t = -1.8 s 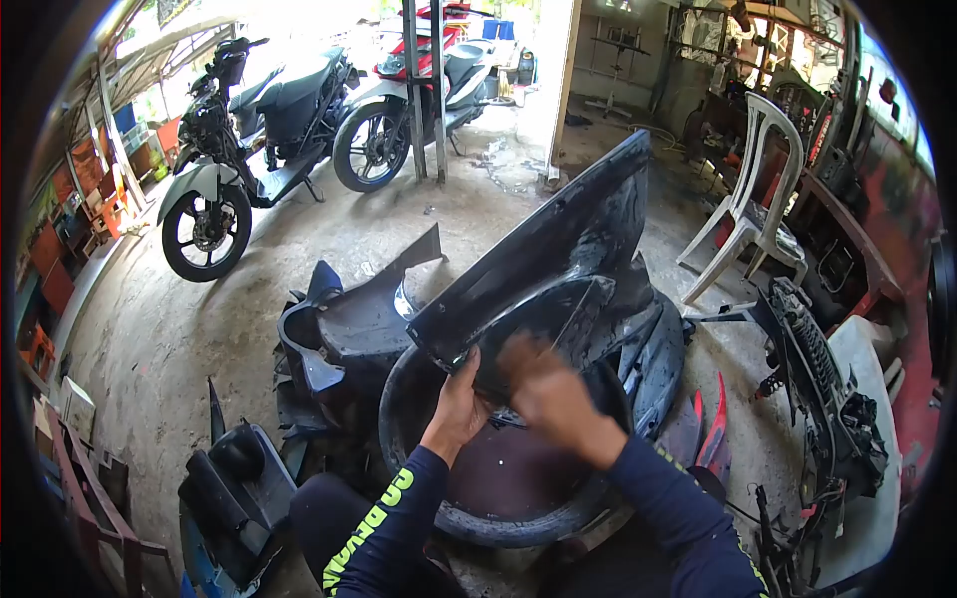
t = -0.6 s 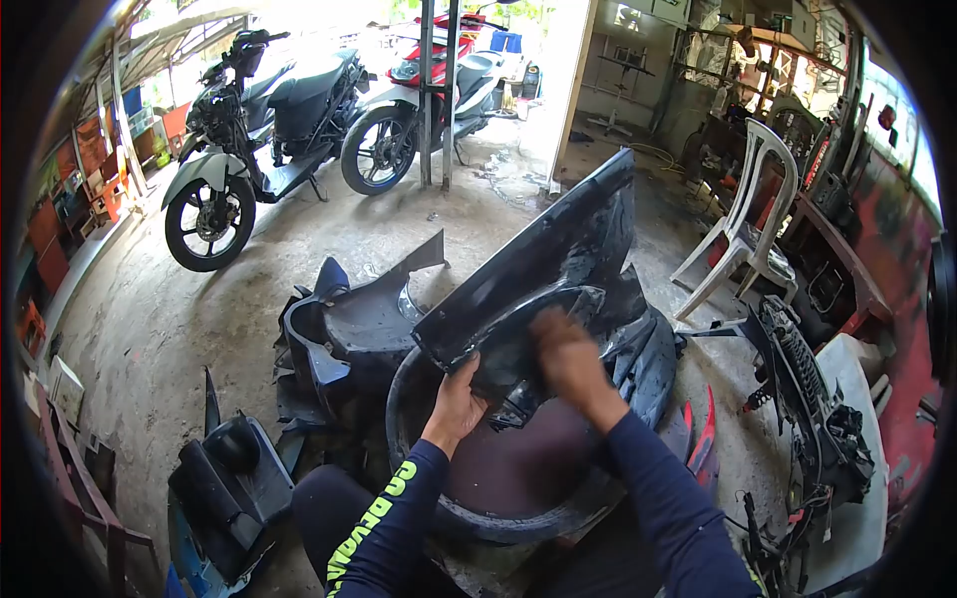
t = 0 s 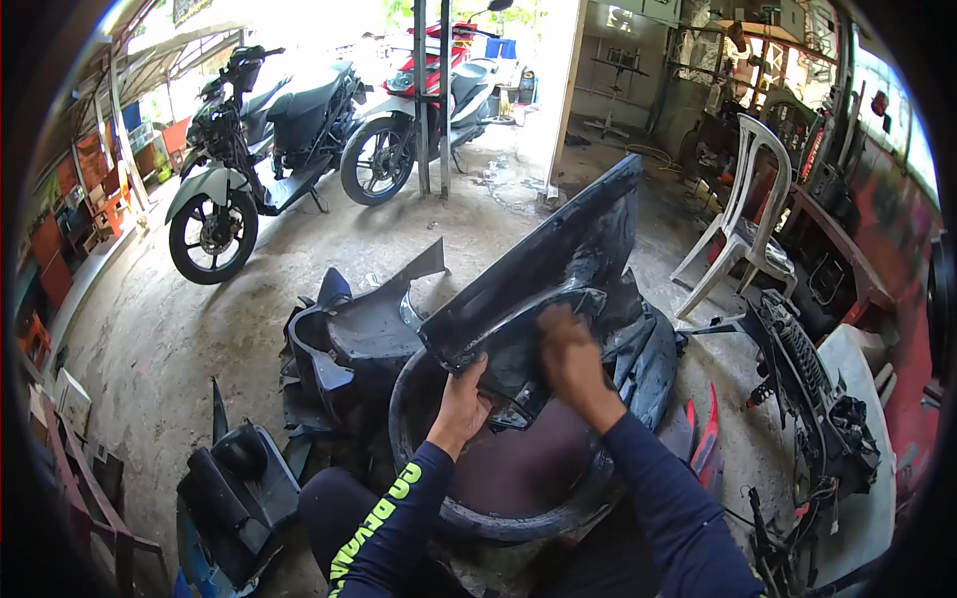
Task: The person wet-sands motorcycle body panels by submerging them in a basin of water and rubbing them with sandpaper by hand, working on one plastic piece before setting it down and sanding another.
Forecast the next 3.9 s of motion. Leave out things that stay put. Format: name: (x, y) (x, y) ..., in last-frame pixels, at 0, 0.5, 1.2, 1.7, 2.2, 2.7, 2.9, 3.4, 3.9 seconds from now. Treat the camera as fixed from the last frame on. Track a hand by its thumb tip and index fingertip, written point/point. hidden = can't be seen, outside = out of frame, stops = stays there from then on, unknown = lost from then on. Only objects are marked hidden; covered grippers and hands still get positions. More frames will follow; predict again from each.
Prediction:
small dark piece of sandpaper: hidden hidden hidden hidden (511, 363) (542, 321) (554, 305) (552, 304) hidden
right hand: (541, 356)/(535, 333) (538, 347)/(536, 322) (538, 365)/(524, 348) (526, 389)/(507, 368) (514, 408)/(497, 381) (526, 382)/(510, 370) (549, 342)/(540, 322) (550, 333)/(543, 306) (532, 364)/(522, 340)

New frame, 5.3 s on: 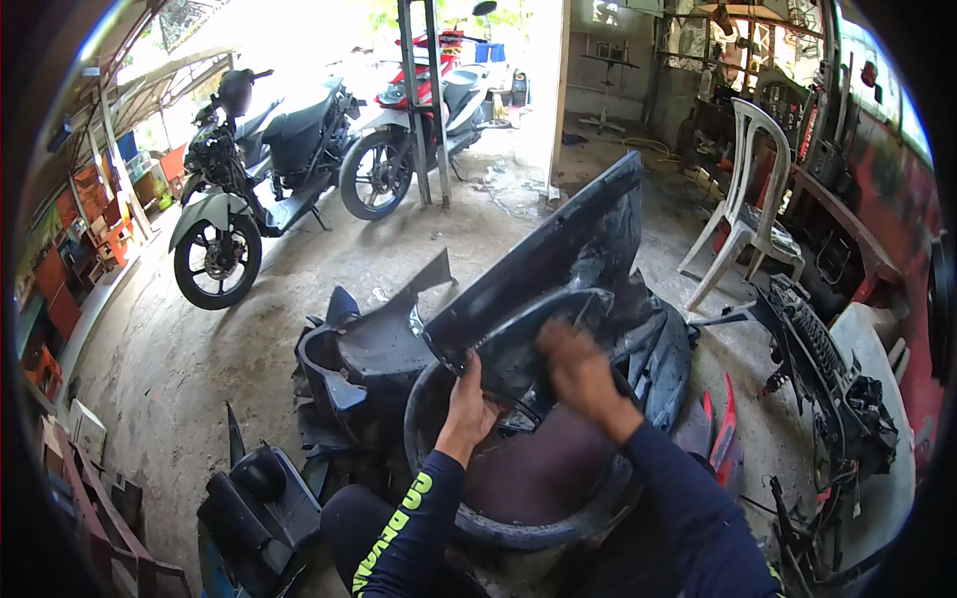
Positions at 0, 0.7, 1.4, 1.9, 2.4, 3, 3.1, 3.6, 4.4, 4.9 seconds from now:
small dark piece of sandpaper: hidden hidden (527, 351) (549, 316) (540, 324) (551, 326) (527, 351) (512, 365) hidden hidden
left hand: (467, 348)/(500, 345) (477, 350)/(502, 347) (466, 343)/(487, 333) (472, 343)/(483, 337) (473, 344)/(483, 349) (496, 347)/(502, 351) (491, 344)/(498, 339) (493, 345)/(502, 341) stops
right hand: (563, 350)/(555, 322) (560, 384)/(542, 353) (532, 376)/(519, 359) (538, 340)/(539, 317) (535, 340)/(539, 319) (540, 352)/(545, 327) (509, 387)/(515, 361) (505, 408)/(505, 371) (530, 389)/(531, 361) (535, 379)/(538, 349)

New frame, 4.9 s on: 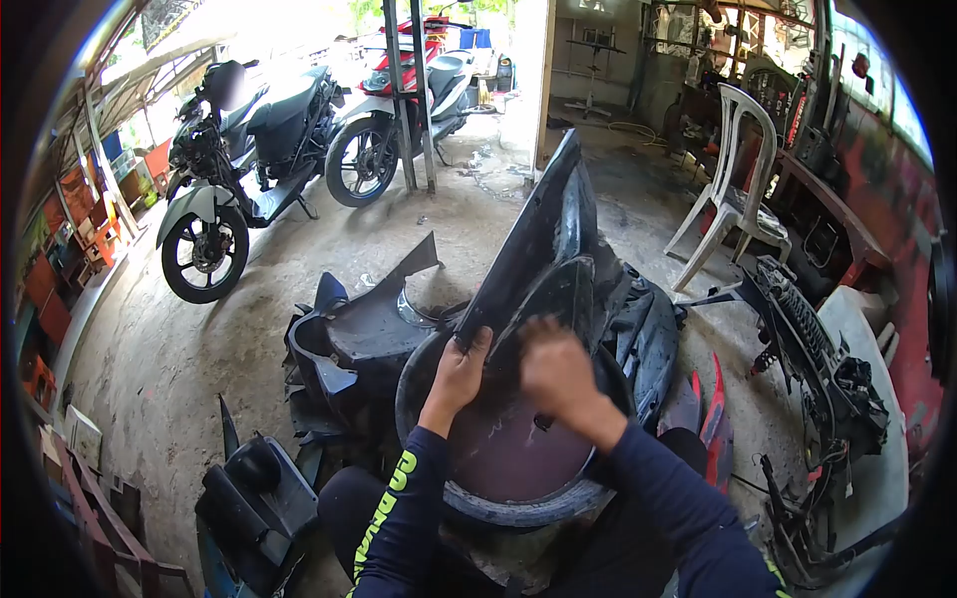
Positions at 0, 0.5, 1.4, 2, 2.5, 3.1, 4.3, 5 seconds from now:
large black plastic motorcycle fairing panel: (549, 269) (548, 270) (523, 266) (518, 263) (529, 256) (527, 254) (530, 256) (530, 271)
left hand: (487, 323)/(496, 318) (496, 330)/(502, 323) (510, 355)/(514, 353) (499, 350)/(506, 342) (489, 338)/(497, 348) (468, 330)/(480, 324) (435, 313)/(442, 302) (421, 316)/(427, 306)
right hand: (524, 354)/(526, 326) (531, 370)/(535, 342) (537, 390)/(529, 362) (546, 345)/(542, 316) (516, 323)/(516, 290) (497, 331)/(498, 298) (500, 383)/(499, 333) (524, 345)/(538, 289)

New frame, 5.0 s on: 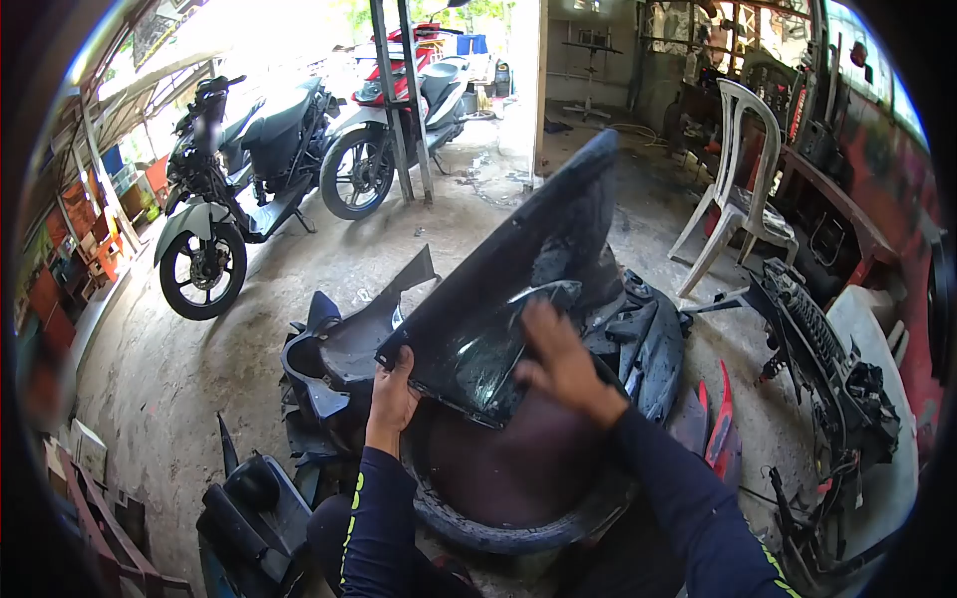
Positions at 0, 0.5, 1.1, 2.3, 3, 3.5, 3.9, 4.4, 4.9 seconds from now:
large black plastic motorcycle fairing panel: (519, 292) (525, 287) (511, 293) (508, 345) (524, 352) stops
small dark piece of sandpaper: hidden hidden hidden hidden (550, 413) (547, 400) (545, 390) (542, 387) (525, 417)
left hand: (403, 343)/(411, 331) (423, 349)/(429, 336) (408, 355)/(414, 342) (482, 416)/(494, 423) (524, 415)/(481, 396) (530, 409)/(472, 409) (535, 406)/(498, 364) (530, 408)/(476, 391) (507, 414)/(486, 407)
right hand: (515, 371)/(529, 310) (484, 356)/(522, 301) (512, 318)/(546, 289) (587, 414)/(592, 406) (552, 414)/(542, 402) (575, 452)/(576, 446) (551, 384)/(545, 368) (549, 393)/(544, 376) (526, 421)/(523, 416)

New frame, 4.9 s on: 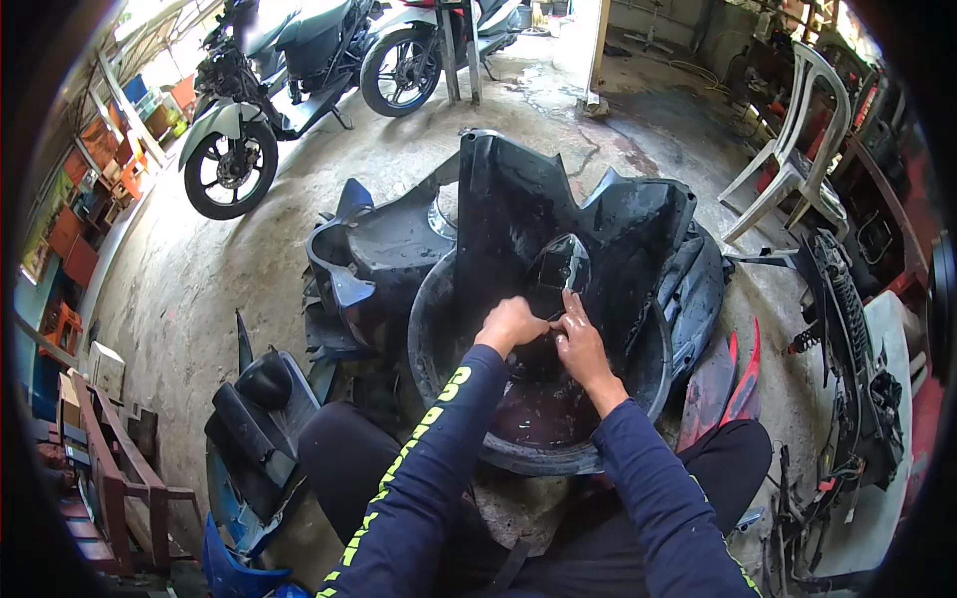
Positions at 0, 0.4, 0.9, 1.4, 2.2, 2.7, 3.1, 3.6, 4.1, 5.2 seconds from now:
left hand: (542, 320)/(520, 310) (521, 272)/(507, 232) (500, 325)/(501, 287) (497, 351)/(496, 318) (501, 309)/(508, 275) unknown
right hand: (561, 331)/(559, 324) (561, 331)/(558, 324) (561, 330)/(558, 324) (561, 328)/(558, 323) (562, 329)/(558, 320) (607, 288)/(610, 261) (591, 338)/(594, 312) (585, 359)/(589, 334) (584, 359)/(589, 334) (585, 351)/(587, 327)

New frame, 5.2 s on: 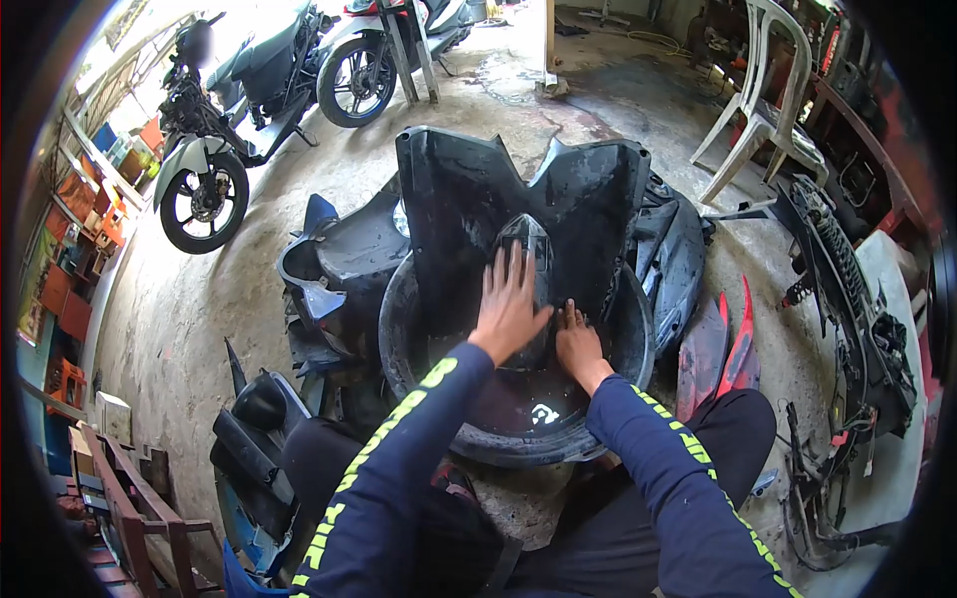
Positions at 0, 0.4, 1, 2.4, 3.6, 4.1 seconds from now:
left hand: (547, 304)/(530, 249) (545, 273)/(528, 221) (539, 278)/(519, 226) (505, 359)/(492, 278) (538, 285)/(512, 231) (501, 196)/(458, 149)

